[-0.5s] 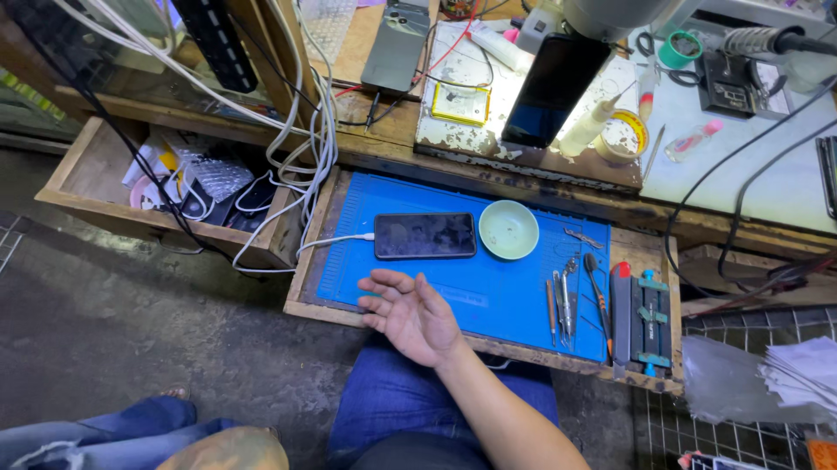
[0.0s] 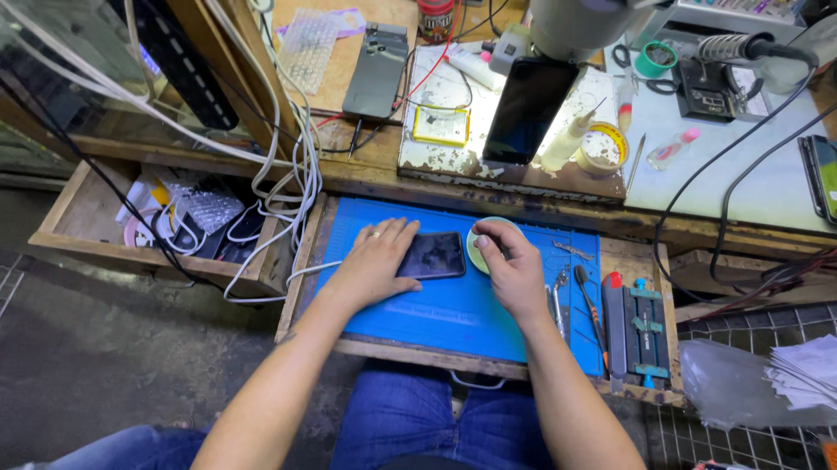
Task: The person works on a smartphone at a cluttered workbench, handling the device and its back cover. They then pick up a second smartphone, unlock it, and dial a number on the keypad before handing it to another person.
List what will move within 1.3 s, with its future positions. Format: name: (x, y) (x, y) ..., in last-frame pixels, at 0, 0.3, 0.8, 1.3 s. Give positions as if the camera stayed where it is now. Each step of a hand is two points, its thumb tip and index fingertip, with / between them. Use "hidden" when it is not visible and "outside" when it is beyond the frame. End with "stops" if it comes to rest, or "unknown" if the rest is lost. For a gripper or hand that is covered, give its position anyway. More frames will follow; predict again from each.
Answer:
black smartphone with white charging cable: (413, 255) (410, 238) (405, 221) (402, 225)
left hand: (415, 288)/(417, 223) (405, 267)/(416, 205) (434, 244)/(429, 215) (394, 157)/(362, 123)
right hand: (482, 239)/(476, 226) (495, 228)/(489, 221) stops

